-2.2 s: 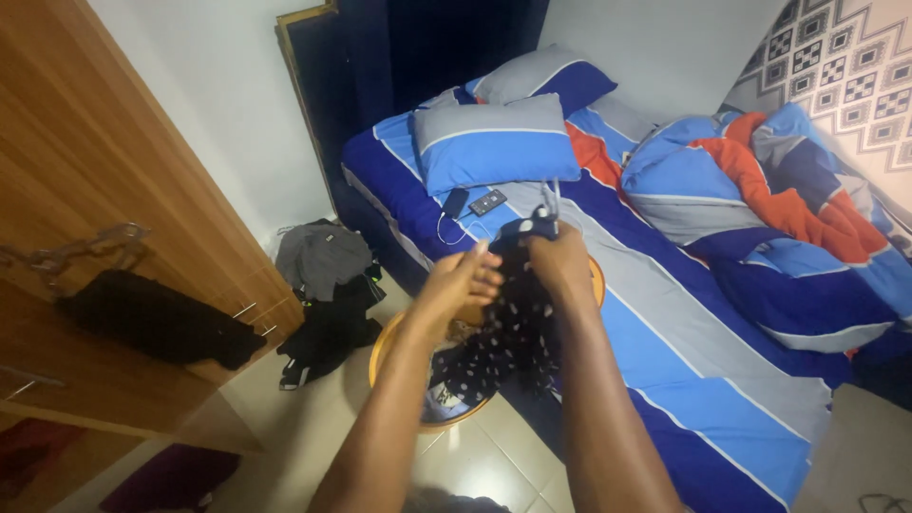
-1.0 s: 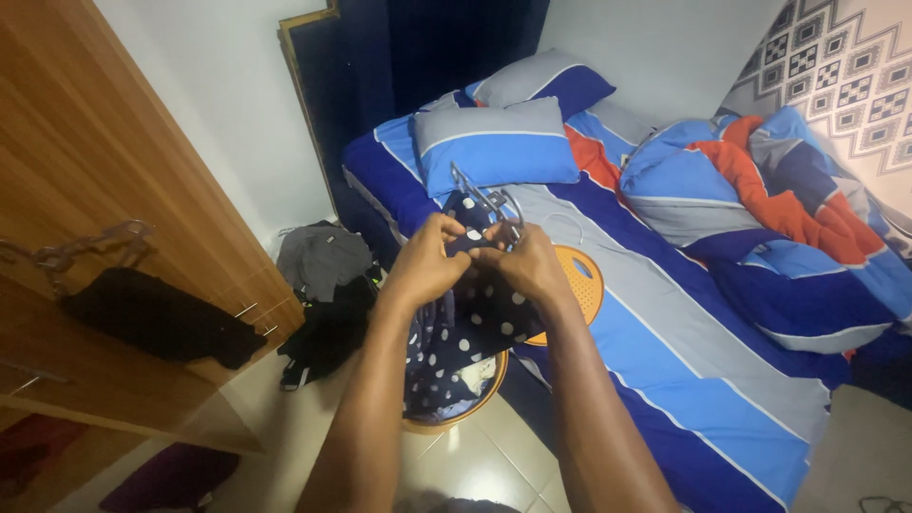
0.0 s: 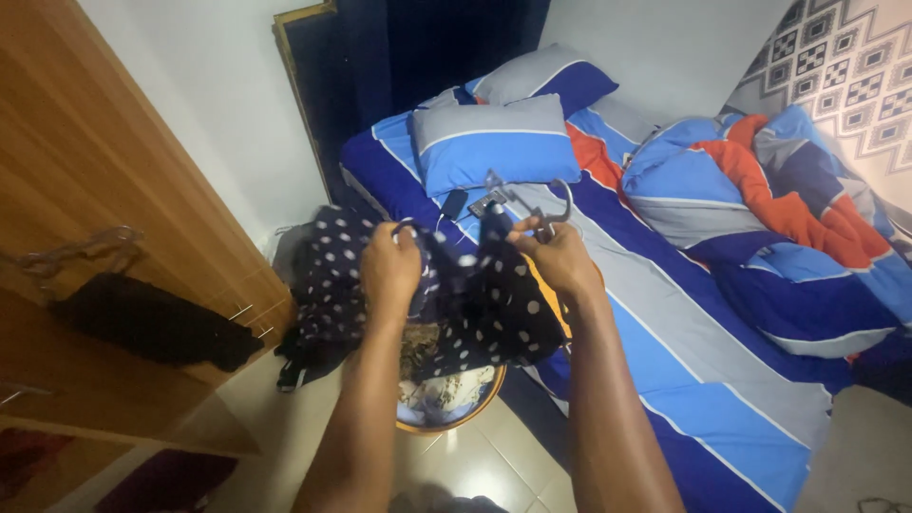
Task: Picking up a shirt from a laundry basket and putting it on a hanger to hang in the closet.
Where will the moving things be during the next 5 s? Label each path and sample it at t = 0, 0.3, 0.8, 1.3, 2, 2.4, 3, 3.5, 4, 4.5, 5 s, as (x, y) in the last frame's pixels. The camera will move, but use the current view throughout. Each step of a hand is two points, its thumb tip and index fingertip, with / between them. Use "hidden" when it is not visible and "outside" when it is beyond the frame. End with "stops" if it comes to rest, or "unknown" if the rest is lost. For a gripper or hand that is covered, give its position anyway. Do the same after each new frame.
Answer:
navy polka dot shirt: (453, 296) (461, 328) (478, 334) (456, 341) (438, 332) (425, 323) (448, 340) (447, 349) (456, 349) (452, 348) (430, 322)
grey plastic hanger: (539, 222) (528, 229) (487, 250) (498, 244) (520, 245) (481, 259) (480, 265) (476, 282) (486, 280) (475, 266) (429, 243)
left hand: (406, 227)/(398, 229) (387, 248)/(393, 257) (441, 242)/(446, 227) (415, 224)/(405, 217) (388, 231)/(382, 226) (451, 253)/(450, 239) (458, 272)/(446, 249) (452, 276)/(445, 258) (466, 277)/(458, 252) (448, 262)/(454, 248) (405, 250)/(406, 231)
right hand: (511, 238)/(520, 239) (513, 229)/(524, 247) (471, 264)/(483, 263) (484, 254)/(497, 251) (493, 254)/(519, 261) (461, 277)/(474, 272) (486, 258)/(477, 275) (482, 281)/(473, 276) (478, 274)/(485, 267) (489, 288)/(487, 278) (504, 267)/(524, 285)

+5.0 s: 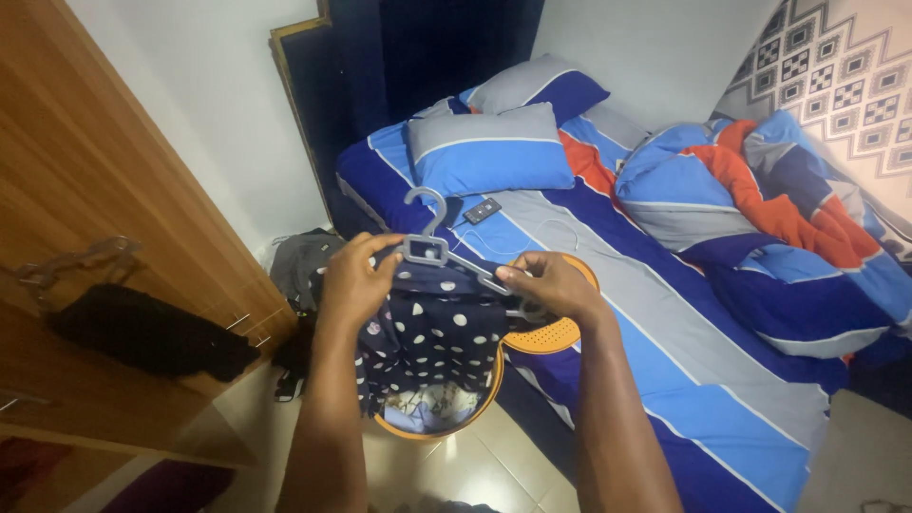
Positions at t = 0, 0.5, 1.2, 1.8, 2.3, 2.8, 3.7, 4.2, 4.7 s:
navy polka dot shirt: (428, 328) (429, 313) (437, 315) (449, 309) (447, 300) (439, 311) (438, 313) (446, 317) (460, 320)
grey plastic hanger: (425, 249) (426, 223) (441, 228) (473, 218) (482, 216) (476, 220) (464, 235) (465, 229) (476, 229)
left hand: (401, 257)/(402, 238) (400, 239)/(397, 217) (417, 238)/(408, 226) (380, 237)/(372, 227) (361, 228)/(350, 227) (362, 231)/(353, 210) (374, 244)/(357, 238) (402, 238)/(390, 224) (431, 244)/(430, 231)
right hand: (500, 271)/(520, 288) (464, 248)/(487, 247) (448, 223)/(453, 212) (469, 214)/(481, 203) (487, 208)/(498, 199) (479, 219)/(487, 205) (466, 227)/(473, 208) (475, 222)/(481, 202) (481, 227)/(486, 212)

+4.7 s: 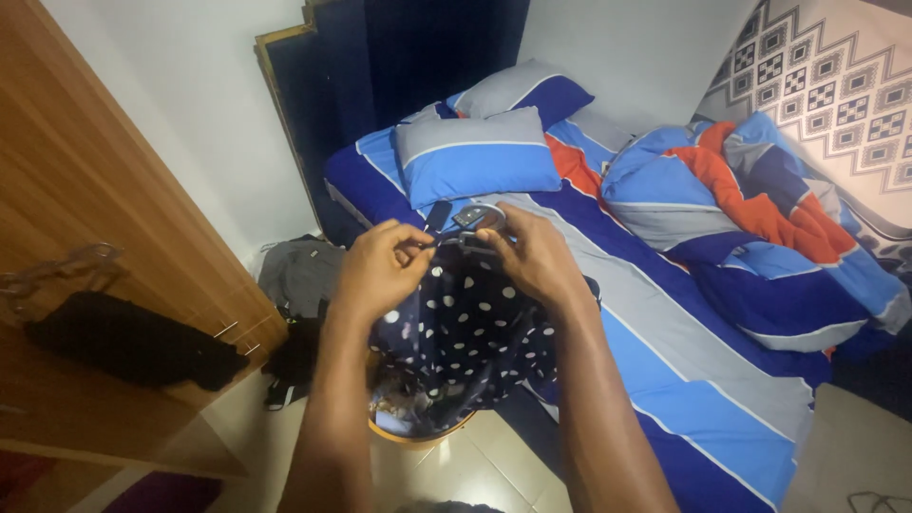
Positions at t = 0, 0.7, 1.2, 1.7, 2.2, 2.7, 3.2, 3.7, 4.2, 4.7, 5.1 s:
navy polka dot shirt: (459, 325) (447, 321) (462, 310) (448, 300) (449, 307) (454, 301) (419, 288) (452, 263) (436, 277) (396, 299) (354, 324)
grey plastic hanger: (473, 235) (462, 225) (474, 219) (479, 218) (492, 224) (504, 224) (507, 222) (476, 223) (466, 228) (421, 235) (367, 247)
left hand: (429, 250)/(428, 238) (440, 251)/(409, 235) (446, 270)/(446, 264) (358, 242)/(360, 215) (385, 271)/(366, 263) (353, 262)/(355, 250) (365, 260)/(345, 253) (413, 241)/(405, 227) (433, 249)/(409, 237) (403, 250)/(389, 241) (348, 260)/(330, 254)
right hand: (478, 233)/(483, 219) (471, 227)/(474, 214) (482, 217)/(485, 205) (481, 217)/(483, 203) (500, 215)/(508, 212) (509, 217)/(514, 211) (507, 217)/(512, 211) (483, 219)/(489, 208) (479, 226)/(482, 213) (440, 245)/(439, 226) (439, 258)/(431, 243)

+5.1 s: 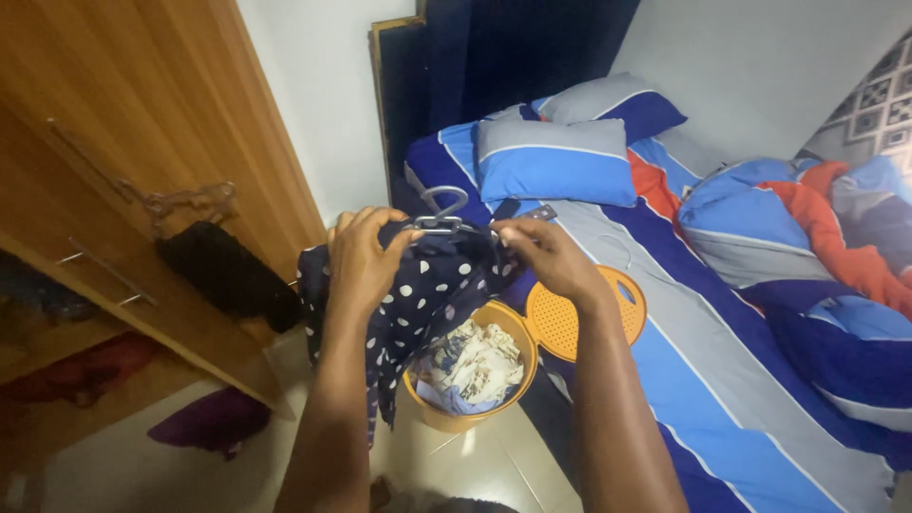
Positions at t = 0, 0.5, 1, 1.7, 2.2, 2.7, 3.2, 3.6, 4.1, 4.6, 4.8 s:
navy polka dot shirt: (413, 292) (357, 330) (284, 365) (74, 428) outside outside outside outside outside outside outside
grey plastic hanger: (437, 222) (347, 245) (302, 262) (81, 307) outside outside outside outside outside outside outside
left hand: (419, 231)/(403, 223) (331, 262)/(306, 253) (186, 363)/(175, 337) (28, 449)/outside outside outside outside outside outside outside outside
right hand: (504, 245)/(497, 229) (430, 258)/(435, 245) (388, 267)/(389, 253) (197, 329)/(200, 317) (51, 364)/(57, 351) outside outside outside outside outside outside

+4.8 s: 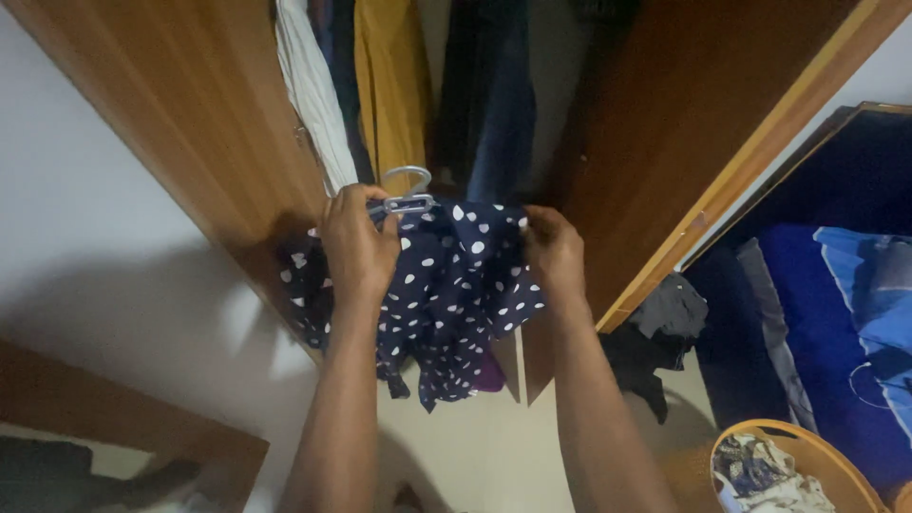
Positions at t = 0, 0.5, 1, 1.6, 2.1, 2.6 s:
navy polka dot shirt: (432, 292) (429, 280) (446, 280) (430, 259) (435, 263) (433, 255)
grey plastic hanger: (408, 204) (438, 197) (467, 165) (456, 166) (462, 176) (451, 160)
left hand: (396, 216)/(381, 194) (427, 207)/(414, 183) (408, 181)/(396, 171) (427, 184)/(413, 150) (453, 190)/(455, 150) (448, 174)/(443, 128)
right hand: (529, 228)/(531, 203) (464, 220)/(474, 206) (492, 185)/(510, 178) (483, 187)/(492, 188) (482, 190)/(491, 191) (495, 189)/(501, 179)

